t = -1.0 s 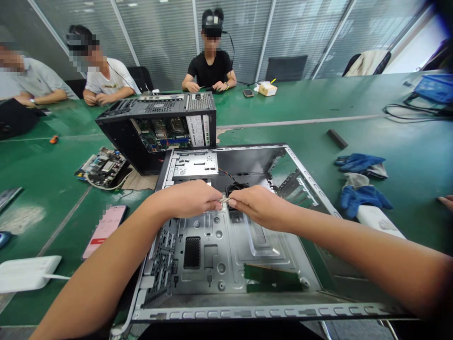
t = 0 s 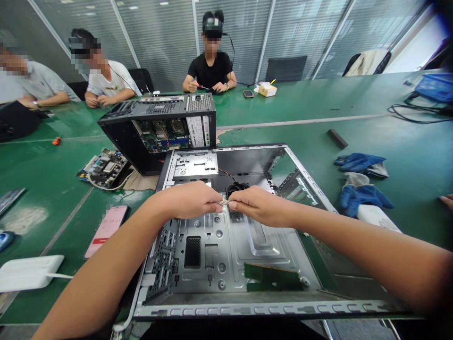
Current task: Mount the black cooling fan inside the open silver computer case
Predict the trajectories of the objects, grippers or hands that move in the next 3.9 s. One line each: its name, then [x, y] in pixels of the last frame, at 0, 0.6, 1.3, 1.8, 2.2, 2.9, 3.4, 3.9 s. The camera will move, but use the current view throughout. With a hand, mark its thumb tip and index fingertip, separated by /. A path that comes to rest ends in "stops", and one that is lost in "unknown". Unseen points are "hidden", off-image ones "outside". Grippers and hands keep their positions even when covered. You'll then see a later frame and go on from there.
right hand: [229, 205]/[244, 211] [230, 200]/[240, 207] [227, 202]/[240, 210] [228, 204]/[239, 212] [228, 204]/[239, 211] stops

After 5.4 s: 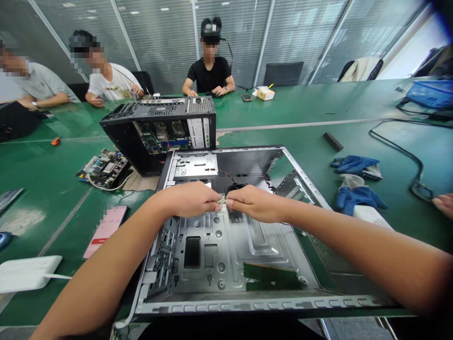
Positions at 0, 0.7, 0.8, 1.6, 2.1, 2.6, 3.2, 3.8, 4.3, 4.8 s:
right hand: [226, 203]/[240, 209] [236, 204]/[230, 201] [234, 202]/[231, 200] [236, 191]/[236, 199] [237, 188]/[235, 195] [236, 189]/[238, 197] [227, 199]/[239, 202] [229, 200]/[238, 205] stops

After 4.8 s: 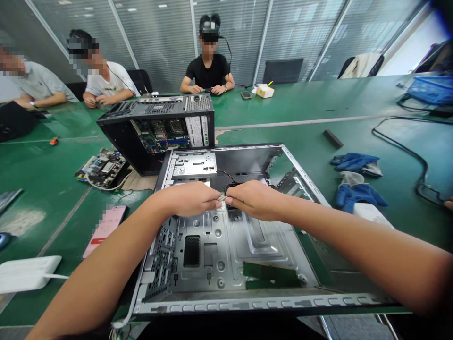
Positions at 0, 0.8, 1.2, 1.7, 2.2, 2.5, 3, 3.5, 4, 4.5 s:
right hand: [227, 199]/[237, 206] [226, 200]/[240, 206] [226, 203]/[232, 205] [225, 201]/[236, 208] [226, 196]/[232, 201] [229, 194]/[232, 198] [235, 193]/[232, 201] [229, 197]/[233, 202] [224, 201]/[232, 210] [225, 204]/[230, 214]

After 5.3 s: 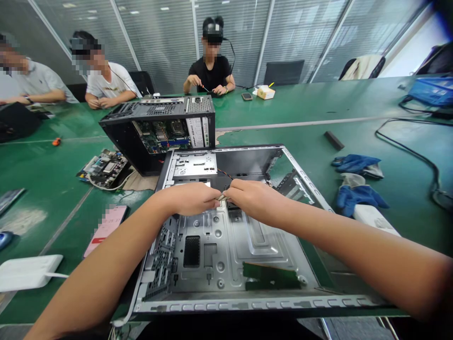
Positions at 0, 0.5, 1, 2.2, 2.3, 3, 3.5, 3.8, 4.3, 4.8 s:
left hand: [219, 204]/[210, 210] [221, 202]/[211, 208] [221, 206]/[212, 212] [220, 210]/[218, 214] [220, 211]/[217, 215] [220, 209]/[219, 212] [218, 213]/[211, 217] [217, 211]/[209, 215] stops
right hand: [235, 196]/[232, 202] [231, 193]/[233, 201] [233, 196]/[236, 204] [226, 208]/[232, 210] [226, 206]/[232, 209] [223, 201]/[232, 213] [224, 208]/[234, 213] [224, 203]/[236, 212] [222, 202]/[234, 214] [222, 207]/[234, 212]

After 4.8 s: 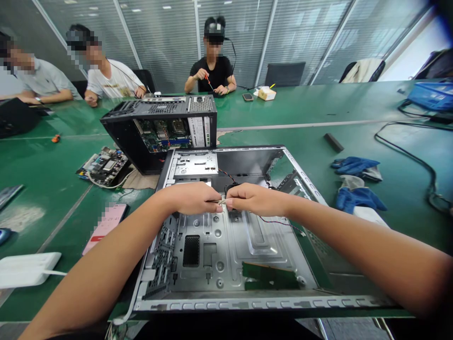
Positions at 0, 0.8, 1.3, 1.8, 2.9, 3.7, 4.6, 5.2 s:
right hand: [224, 207]/[235, 212] [223, 203]/[237, 219] [223, 204]/[234, 218] [223, 207]/[236, 221] [227, 213]/[241, 224] [227, 207]/[247, 225] [220, 205]/[237, 223] [221, 210]/[238, 219]

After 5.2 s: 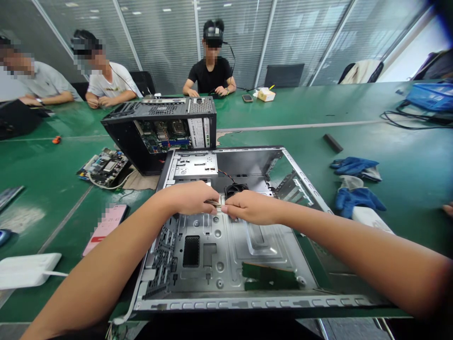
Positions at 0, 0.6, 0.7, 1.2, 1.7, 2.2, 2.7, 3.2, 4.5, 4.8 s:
left hand: [215, 211]/[209, 211] [216, 201]/[206, 205] [216, 200]/[206, 205] [212, 205]/[206, 212] stops
right hand: [221, 211]/[237, 219] [234, 203]/[230, 207] [238, 203]/[230, 206] [230, 204]/[229, 208] [222, 200]/[223, 206] [220, 203]/[222, 201] [230, 206]/[222, 205] [229, 196]/[223, 202] [226, 206]/[225, 203] [230, 197]/[227, 201]

